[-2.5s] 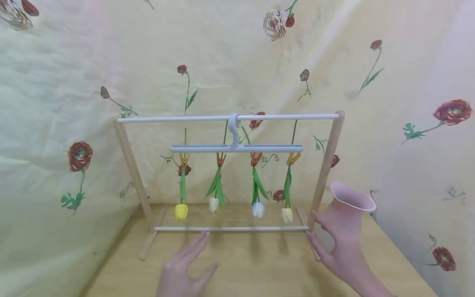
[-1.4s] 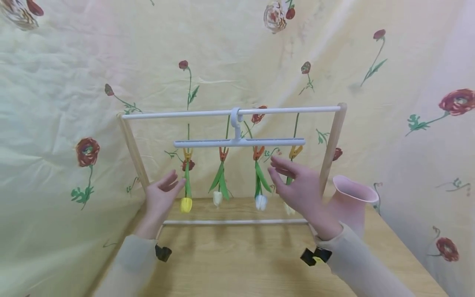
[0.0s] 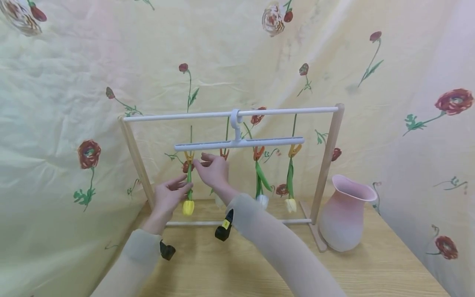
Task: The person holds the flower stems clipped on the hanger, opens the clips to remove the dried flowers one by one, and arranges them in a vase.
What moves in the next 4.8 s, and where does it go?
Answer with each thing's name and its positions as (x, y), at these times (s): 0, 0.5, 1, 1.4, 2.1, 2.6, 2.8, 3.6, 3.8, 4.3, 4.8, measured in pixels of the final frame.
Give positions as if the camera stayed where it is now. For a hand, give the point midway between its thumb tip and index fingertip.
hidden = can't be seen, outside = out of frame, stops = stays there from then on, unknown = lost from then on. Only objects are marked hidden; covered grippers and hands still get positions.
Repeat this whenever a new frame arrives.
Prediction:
bright yellow tulip: (190, 181) (191, 182) (193, 183) (189, 190) (186, 224) (193, 225) (190, 229) (210, 244) (214, 242) (220, 240) (224, 237)
left hand: (197, 179) (200, 181) (201, 182) (197, 192) (194, 227) (200, 230) (193, 236) (209, 245) (212, 244) (218, 242) (221, 239)
right hand: (205, 157) (198, 154) (194, 155) (195, 152) (194, 154) (195, 155) (195, 156) (201, 157) (205, 158) (222, 187) (253, 207)

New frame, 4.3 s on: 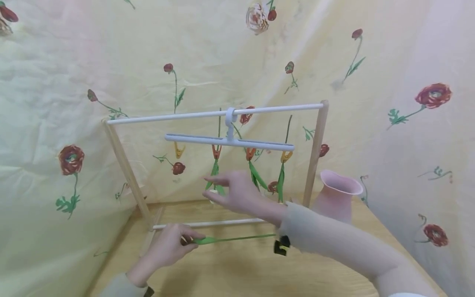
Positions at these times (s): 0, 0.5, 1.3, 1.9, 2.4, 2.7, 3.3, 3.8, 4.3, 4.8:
bright yellow tulip: (211, 240) (214, 237) (213, 238) (215, 238) (217, 238) (217, 237) (225, 233) (236, 226) (242, 208) (260, 172)
left hand: (209, 242) (211, 239) (211, 240) (212, 239) (213, 240) (214, 240) (212, 239) (211, 238) (204, 222) (202, 204)
right hand: (211, 187) (242, 206) (244, 221) (241, 231) (241, 237) (243, 238) (255, 234) (267, 227) (275, 213) (292, 186)

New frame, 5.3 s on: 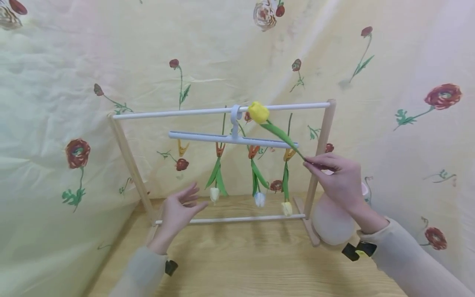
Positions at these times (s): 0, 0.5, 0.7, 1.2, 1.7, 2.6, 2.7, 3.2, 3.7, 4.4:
bright yellow tulip: (286, 139) (312, 123) (320, 115) (352, 106) (355, 113) (345, 134) (345, 136) (348, 144) (359, 153) (346, 165)
left hand: (210, 192) (216, 185) (216, 182) (222, 179) (224, 177) stops
right hand: (314, 163) (328, 148) (333, 141) (355, 132) (357, 135) (349, 156) (349, 157) (349, 167) (346, 173) (345, 181)

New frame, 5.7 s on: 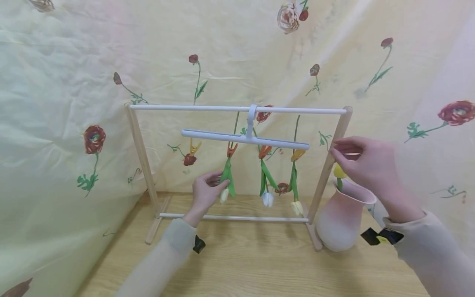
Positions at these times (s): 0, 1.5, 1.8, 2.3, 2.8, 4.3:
right hand: (340, 148) (265, 162) (260, 163) (250, 162) (242, 162) (238, 153)

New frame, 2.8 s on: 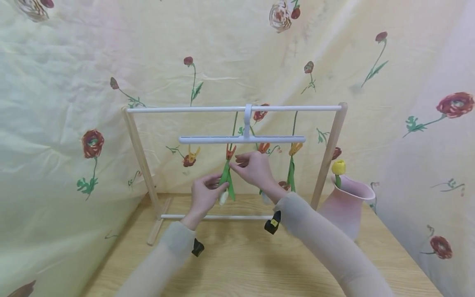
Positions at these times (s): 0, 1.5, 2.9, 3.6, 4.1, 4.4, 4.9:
cream white tulip: (226, 173) (230, 175) (217, 217) (234, 236) (241, 233) stops
left hand: (234, 180) (236, 181) (218, 224) (234, 238) (238, 235) (242, 234) (246, 232)
right hand: (239, 161) (234, 153) (236, 154) (237, 166) (243, 204) (251, 227) (256, 232)

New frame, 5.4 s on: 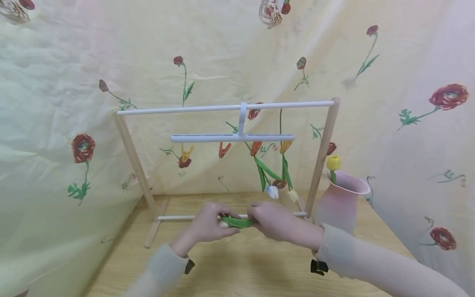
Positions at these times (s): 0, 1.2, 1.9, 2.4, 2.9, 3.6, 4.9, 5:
cream white tulip: (251, 222) (334, 127) (362, 117) (356, 135) (353, 152) (347, 161) (339, 177) (338, 178)
left hand: (247, 225) (259, 191) (267, 170) (271, 173) (270, 175) (271, 177) (275, 179) (276, 179)
right hand: (259, 224) (342, 132) (369, 118) (365, 135) (362, 151) (355, 161) (304, 151) (296, 155)

